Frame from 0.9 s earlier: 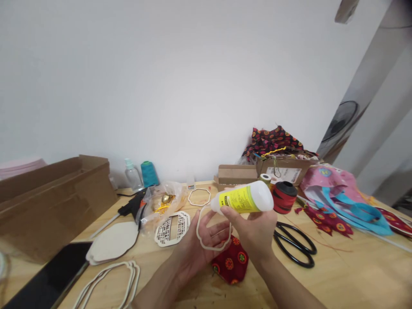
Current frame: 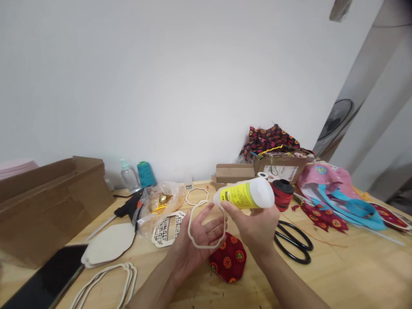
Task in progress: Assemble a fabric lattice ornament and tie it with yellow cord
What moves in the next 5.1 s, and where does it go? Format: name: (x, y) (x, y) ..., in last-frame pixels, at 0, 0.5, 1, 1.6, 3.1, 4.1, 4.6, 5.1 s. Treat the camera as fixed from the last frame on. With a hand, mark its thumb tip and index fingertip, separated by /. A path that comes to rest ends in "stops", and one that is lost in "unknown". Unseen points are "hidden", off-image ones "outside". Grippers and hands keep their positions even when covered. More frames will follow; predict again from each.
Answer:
thin scalloped wooden frame: (207, 225) (206, 225) (203, 223) (201, 222) (202, 221) (199, 219) stops
left hand: (193, 207)/(213, 202) (192, 207)/(212, 201) (192, 208)/(208, 198) (188, 205)/(207, 197) (188, 208)/(205, 196) (185, 207)/(204, 194) (186, 207)/(205, 193) (182, 206)/(202, 193)

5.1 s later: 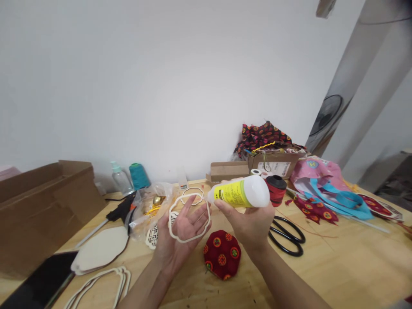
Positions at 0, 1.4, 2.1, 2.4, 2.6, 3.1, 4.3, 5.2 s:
white glue bottle with yellow label: (239, 193) (236, 193) (231, 199) (228, 201) (228, 201) (225, 204) (207, 224) (225, 189)
thin scalloped wooden frame: (190, 218) (183, 215) (179, 213) (177, 212) (176, 211) (175, 211) (181, 210) (170, 217)
left hand: (173, 207)/(195, 193) (166, 206)/(189, 193) (163, 205)/(184, 192) (160, 205)/(181, 190) (160, 204)/(181, 189) (158, 204)/(181, 190) (164, 203)/(183, 189) (148, 209)/(178, 193)
right hand: (214, 198)/(226, 194) (212, 200)/(224, 194) (207, 208)/(219, 198) (204, 212)/(215, 200) (204, 213)/(215, 198) (202, 215)/(214, 201) (186, 239)/(196, 227) (228, 182)/(226, 171)

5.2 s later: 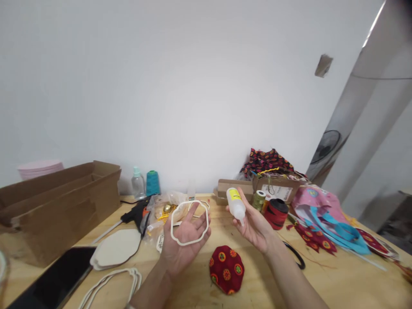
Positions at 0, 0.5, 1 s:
white glue bottle with yellow label: (236, 204) (234, 216) (235, 218)
thin scalloped wooden frame: (190, 223) (188, 222) (200, 222)
left hand: (173, 213)/(197, 203) (173, 211)/(195, 200) (198, 211)/(196, 202)
right hand: (239, 199)/(236, 188) (238, 209)/(231, 218) (233, 280)/(241, 234)

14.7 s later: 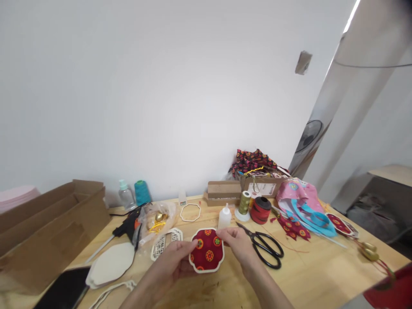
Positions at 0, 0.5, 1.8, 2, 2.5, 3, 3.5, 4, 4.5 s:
thin scalloped wooden frame: (207, 251) (198, 247) (197, 247) (198, 248) (197, 255) (199, 260) (199, 260) (201, 267) (198, 266)
red patterned fabric-covered panel: (207, 251) (198, 247) (197, 249) (198, 250) (197, 258) (199, 261) (199, 260) (201, 267) (198, 266)
left hand: (200, 239)/(204, 250) (193, 243)/(193, 246) (186, 245)/(191, 238) (187, 247)/(193, 240) (192, 249)/(198, 248) (196, 245)/(200, 246) (193, 244)/(201, 243) (198, 248)/(204, 247) (192, 247)/(199, 245)
right hand: (216, 227)/(218, 244) (205, 237)/(212, 258) (203, 249)/(205, 255) (207, 250)/(203, 242) (207, 252)/(203, 242) (210, 249)/(206, 246) (208, 239)/(203, 251) (205, 241)/(202, 253) (208, 241)/(198, 248)

